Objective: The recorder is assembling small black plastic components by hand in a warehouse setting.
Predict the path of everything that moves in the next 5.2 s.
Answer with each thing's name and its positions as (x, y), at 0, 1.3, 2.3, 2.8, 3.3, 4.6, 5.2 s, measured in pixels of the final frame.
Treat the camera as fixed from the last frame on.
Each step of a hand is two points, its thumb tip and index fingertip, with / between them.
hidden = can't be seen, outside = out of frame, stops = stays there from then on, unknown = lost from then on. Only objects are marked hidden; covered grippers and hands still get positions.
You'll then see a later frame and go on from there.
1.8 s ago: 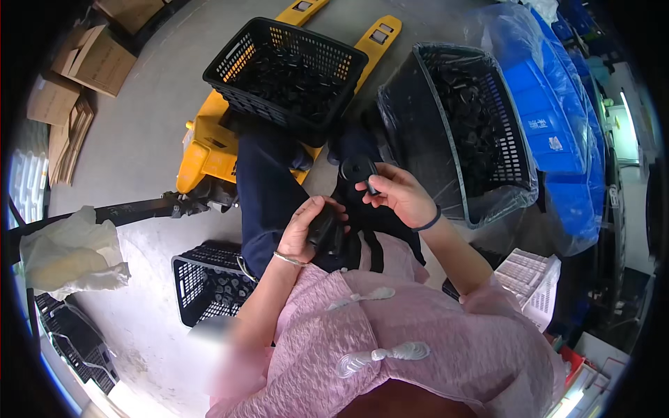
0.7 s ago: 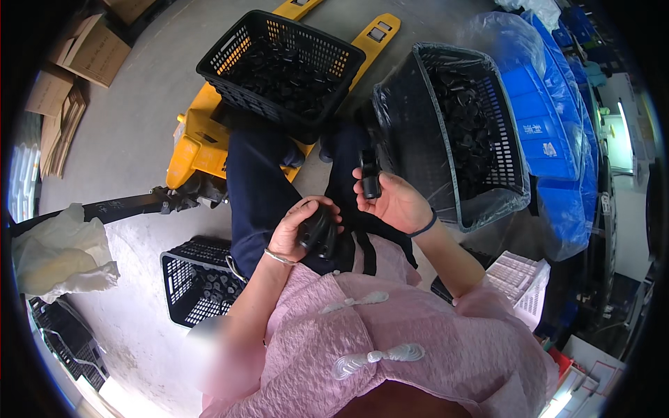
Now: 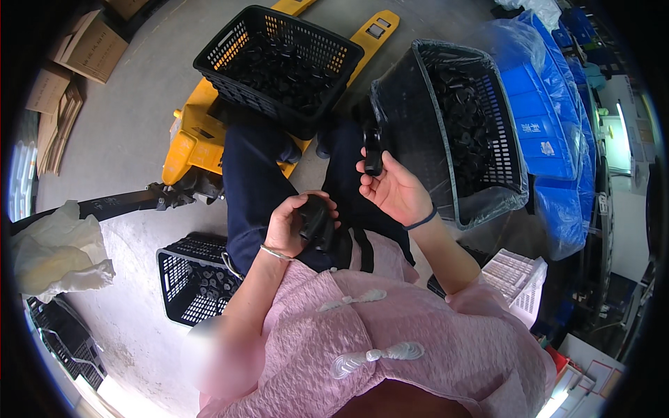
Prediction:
black plastic caster housing: (324, 232) (326, 192) (346, 176) (330, 188) (334, 186) hidden hidden
black plastic caster housing: (311, 217) (323, 222) (319, 220) (322, 227) (323, 228) (312, 202) (350, 174)
left hand: (304, 195)/(326, 195) (302, 182)/(319, 170) (309, 185)/(322, 181) (312, 186)/(327, 183) (320, 193)/(328, 176) (280, 177)/(305, 169) (284, 176)/(310, 175)
right hand: (390, 152)/(365, 152) (337, 197)/(328, 180) (363, 167)/(343, 163) (349, 193)/(335, 183) (354, 186)/(338, 173) (332, 210)/(322, 193) (369, 171)/(335, 177)

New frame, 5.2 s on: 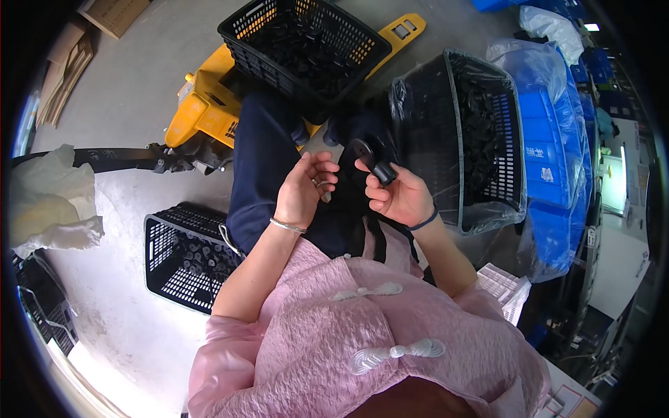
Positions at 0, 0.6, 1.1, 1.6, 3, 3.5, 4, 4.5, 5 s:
black plastic caster housing: (373, 162) (358, 174) (363, 168) (359, 173) hidden hidden hidden hidden hidden
left hand: (304, 153)/(329, 157) (330, 162)/(353, 168) (352, 191)/(350, 163) (346, 188)/(348, 164) (377, 147)/(378, 148) (385, 118)/(387, 121) (379, 159)/(377, 160) (373, 147)/(371, 149) (297, 74)/(343, 90)
right hand: (393, 162)/(357, 163) (383, 176)/(376, 163) (370, 183)/(366, 158) (370, 182)/(368, 158) (295, 61)/(299, 67) (269, 80)/(281, 75) (264, 82)/(272, 86) (302, 54)/(300, 57) (332, 103)/(329, 78)

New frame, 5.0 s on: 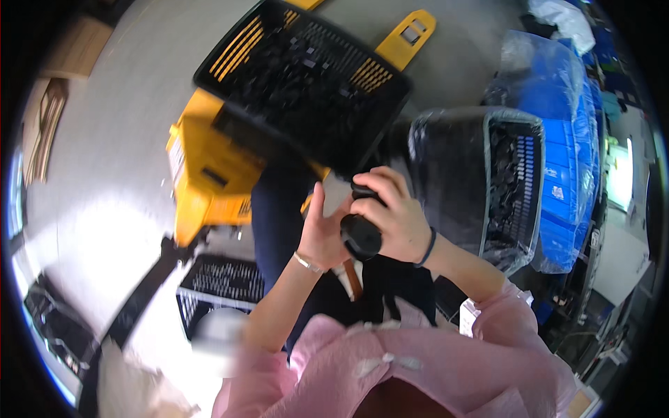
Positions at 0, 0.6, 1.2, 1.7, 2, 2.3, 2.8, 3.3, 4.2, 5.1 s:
black plastic caster housing: hidden hidden (402, 292) (420, 312) (420, 313) (424, 293) (408, 266) (414, 268) hidden hidden
black plastic caster housing: hidden hidden (382, 326) (383, 324) (382, 324) (382, 321) (381, 321) (377, 314) (386, 317) (390, 303)
left hand: (312, 184)/(368, 189) (338, 284)/(361, 292) (362, 314)/(390, 302) (363, 314)/(390, 300) (363, 314)/(390, 301) (363, 312)/(389, 300) (362, 311)/(389, 298) (358, 306)/(384, 291) (367, 305)/(395, 290) (371, 307)/(388, 282)
right hand: (361, 228)/(358, 208) (367, 332)/(351, 330) (408, 306)/(397, 286) (417, 315)/(416, 303) (418, 319)/(414, 309) (437, 280)/(414, 297) (425, 265)/(398, 266) (415, 277)/(408, 268) (441, 299)/(436, 296) (410, 303)/(408, 305)

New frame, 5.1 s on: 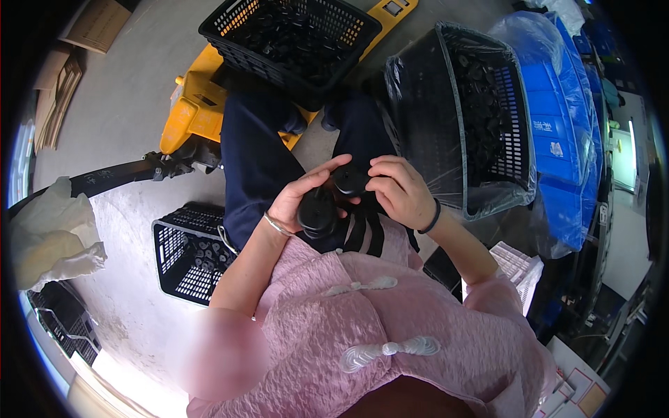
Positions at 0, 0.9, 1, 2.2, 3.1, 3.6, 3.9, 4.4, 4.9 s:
black plastic caster housing: (350, 180) (406, 172) (407, 171) (347, 165) hidden hidden hidden hidden hidden
black plastic caster housing: (317, 213) (315, 216) (315, 216) (330, 214) (332, 201) (367, 159) (369, 158) (335, 162) (374, 145)
left hand: (324, 171)/(350, 159) (322, 177)/(350, 163) (322, 177)/(349, 163) (323, 148)/(356, 171) (316, 150)/(343, 145) (308, 151)/(346, 153) (320, 155)/(345, 150) (316, 151)/(336, 155) (352, 159)/(367, 174)
right hand: (377, 188)/(371, 180) (405, 180)/(402, 155) (406, 179)/(404, 154) (360, 176)/(348, 155) (454, 147)/(458, 122) (373, 170)/(355, 148) (377, 172)/(361, 146) (357, 172)/(347, 155) (388, 154)/(387, 130)

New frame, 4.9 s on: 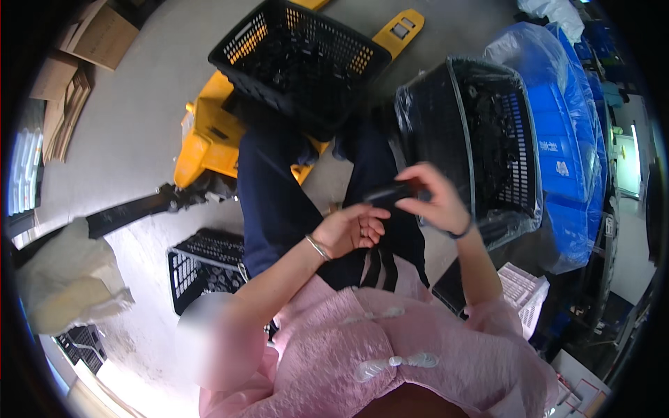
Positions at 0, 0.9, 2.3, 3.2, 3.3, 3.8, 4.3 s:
black plastic caster housing: hidden hidden hidden (328, 253) (333, 274) (350, 297) (387, 249)
black plastic caster housing: hidden hidden hidden (345, 197) (345, 215) (362, 233) (355, 234)
bunch of black plastic caster housings: hidden hidden hidden (301, 260) (304, 276) (320, 290) (328, 284)
left hand: (367, 205)/(381, 219) (402, 157)/(402, 160) (396, 135)/(399, 138) (301, 188)/(344, 183) (304, 209)/(345, 195) (347, 241)/(371, 217) (342, 237)/(364, 214)
right hand: (402, 202)/(402, 179) (293, 90)/(307, 78) (291, 93)/(300, 84) (331, 266)/(310, 237) (336, 282)/(315, 257) (361, 307)/(349, 298) (380, 287)/(372, 265)

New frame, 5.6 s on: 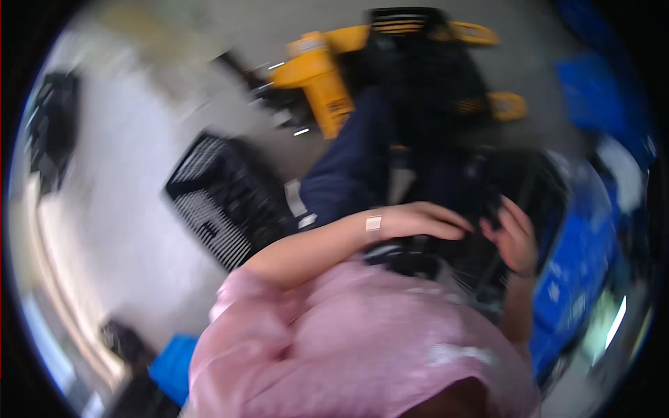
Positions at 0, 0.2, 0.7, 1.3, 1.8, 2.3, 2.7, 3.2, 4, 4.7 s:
black plastic caster housing: (477, 196) (479, 192) (475, 208) (471, 215) (451, 220) (479, 197) (500, 202) hidden hidden hidden
black plastic caster housing: (436, 239) (437, 243) (442, 242) (442, 242) (438, 246) (438, 238) (431, 235) (439, 227) (439, 216) (462, 216)
bunch of black plastic caster housings: (397, 258) (384, 254) (392, 250) (391, 251) (386, 252) (391, 248) (385, 246) (386, 248) stops
left hand: (459, 236)/(466, 232) (432, 238)/(445, 231) (440, 228)/(450, 226) (444, 212)/(449, 231) (437, 217)/(439, 229) (441, 219)/(447, 223) (430, 219)/(438, 219) (437, 219)/(444, 209) (430, 210)/(439, 211) (433, 224)/(444, 216)
right hand: (503, 210)/(492, 194) (492, 202)/(470, 180) (483, 223)/(486, 195) (472, 226)/(482, 205) (477, 225)/(487, 209) (488, 211)/(470, 204) (503, 217)/(483, 198) (448, 235)/(451, 203) (456, 223)/(449, 212) (465, 230)/(471, 216)

